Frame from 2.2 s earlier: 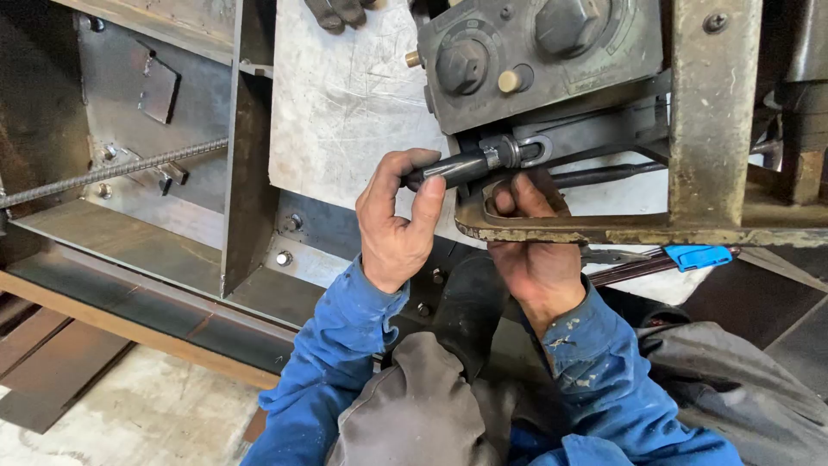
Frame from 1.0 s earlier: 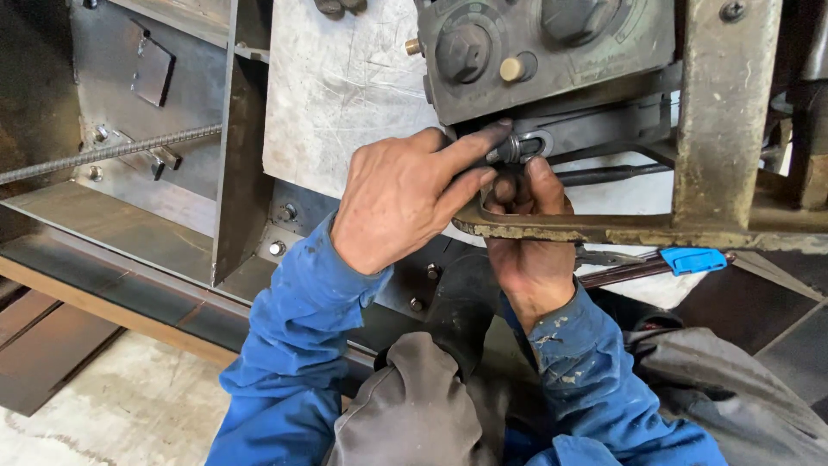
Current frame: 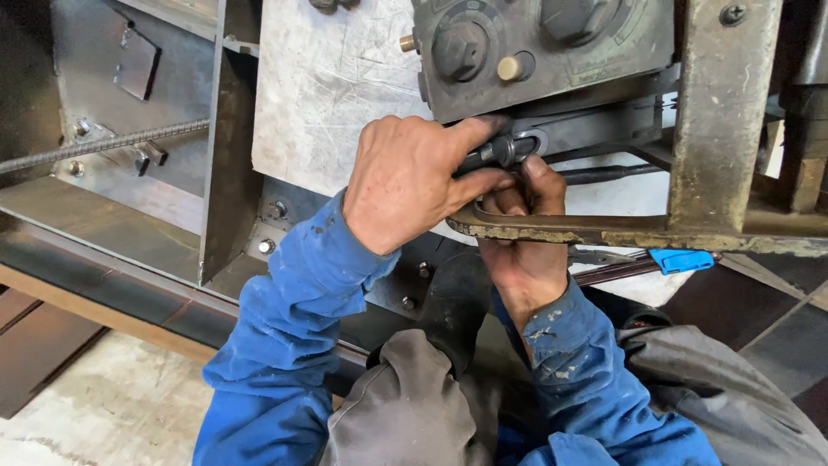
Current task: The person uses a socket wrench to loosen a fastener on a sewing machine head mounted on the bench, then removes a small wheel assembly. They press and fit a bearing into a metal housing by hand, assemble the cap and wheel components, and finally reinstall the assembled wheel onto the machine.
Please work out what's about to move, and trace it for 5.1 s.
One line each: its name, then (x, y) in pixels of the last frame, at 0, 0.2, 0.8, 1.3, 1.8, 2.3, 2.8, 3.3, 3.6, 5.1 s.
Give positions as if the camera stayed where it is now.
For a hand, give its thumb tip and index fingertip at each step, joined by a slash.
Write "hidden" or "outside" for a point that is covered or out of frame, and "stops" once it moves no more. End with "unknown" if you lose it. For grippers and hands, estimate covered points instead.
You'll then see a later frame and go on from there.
worn metal wire feeder machine with frame: (637, 95) (637, 95) (637, 95) (637, 95) (650, 103) (664, 88) (644, 98) (619, 90) (627, 62) outside
left hand: (502, 174)/(497, 122) (505, 172)/(497, 123) (466, 188)/(462, 145) (470, 220)/(440, 136) (513, 257)/(494, 137) (559, 220)/(523, 83) (553, 222)/(534, 85) (523, 238)/(537, 84) (539, 217)/(535, 48) unknown
right hand: (537, 160)/(524, 187) (534, 160)/(521, 189) (530, 161)/(520, 191) (523, 160)/(507, 190) (704, 206)/(664, 192) (793, 237)/outside (727, 188)/(763, 164) (706, 178)/(731, 153) (732, 165)/outside outside

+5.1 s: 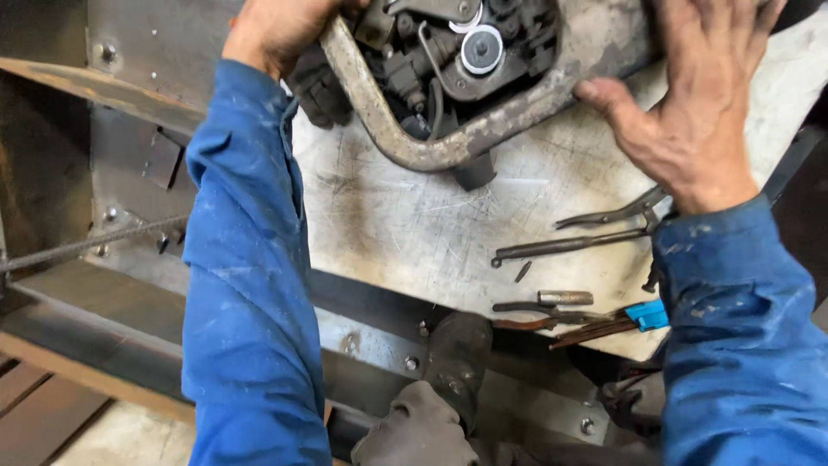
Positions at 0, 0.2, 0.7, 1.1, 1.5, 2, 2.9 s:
right hand: (573, 94)/outside (560, 92)/outside (556, 104)/(601, 25) (344, 200)/(345, 175) (338, 126)/(335, 127) (344, 122)/(342, 126) (344, 121)/(340, 127)

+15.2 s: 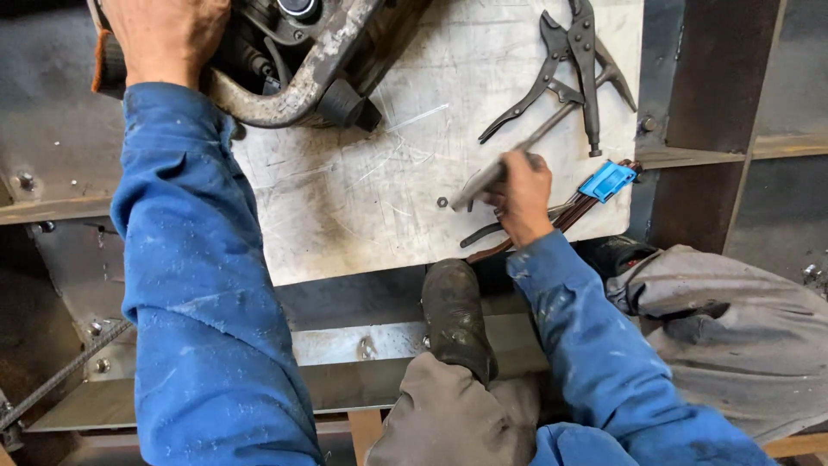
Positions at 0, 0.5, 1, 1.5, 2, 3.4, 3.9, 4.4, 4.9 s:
steel chipping hammer: (537, 133) (643, 213) (378, 183) (335, 183) (322, 175) (355, 189) (330, 167) (317, 157) (314, 162)
right hand: (508, 155)/(508, 161) (592, 233)/(602, 236) (387, 224)/(389, 228) (338, 218)/(350, 216) (414, 81)/(434, 69) (426, 97)/(432, 91) (410, 92)/(410, 75) (401, 84)/(392, 70) (398, 79)/(383, 60)

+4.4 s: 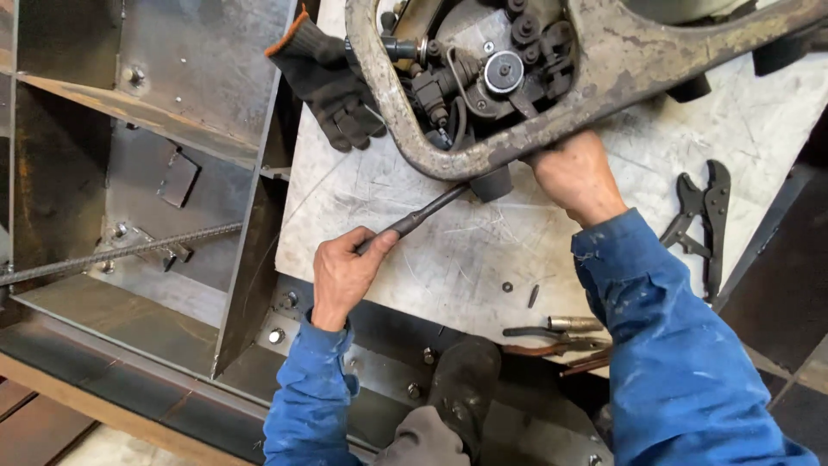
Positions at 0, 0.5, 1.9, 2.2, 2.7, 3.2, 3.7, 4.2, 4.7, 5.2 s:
steel chipping hammer: (453, 195) (441, 195) (505, 267) (501, 262) (507, 276) stops
small grooved steel wheel: (505, 71) (505, 71) (523, 58) (529, 58) (501, 209) (545, 301) (566, 323) (561, 315) stops
left hand: (393, 236)/(376, 248) (386, 234)/(364, 242) (509, 81)/(508, 36) (515, 65)/(508, 30) (445, 167)/(486, 156) (505, 280)/(526, 257) (533, 318)/(545, 289) (530, 314)/(531, 296) (536, 315)/(538, 284) (537, 318)/(545, 291)
right hand: (526, 148)/(522, 132) (525, 142)/(519, 121) (531, 261)/(537, 263) (541, 250)/(540, 260) (567, 286)/(575, 262) (573, 337)/(576, 305) (565, 319)/(562, 296) (564, 310)/(558, 292) stops

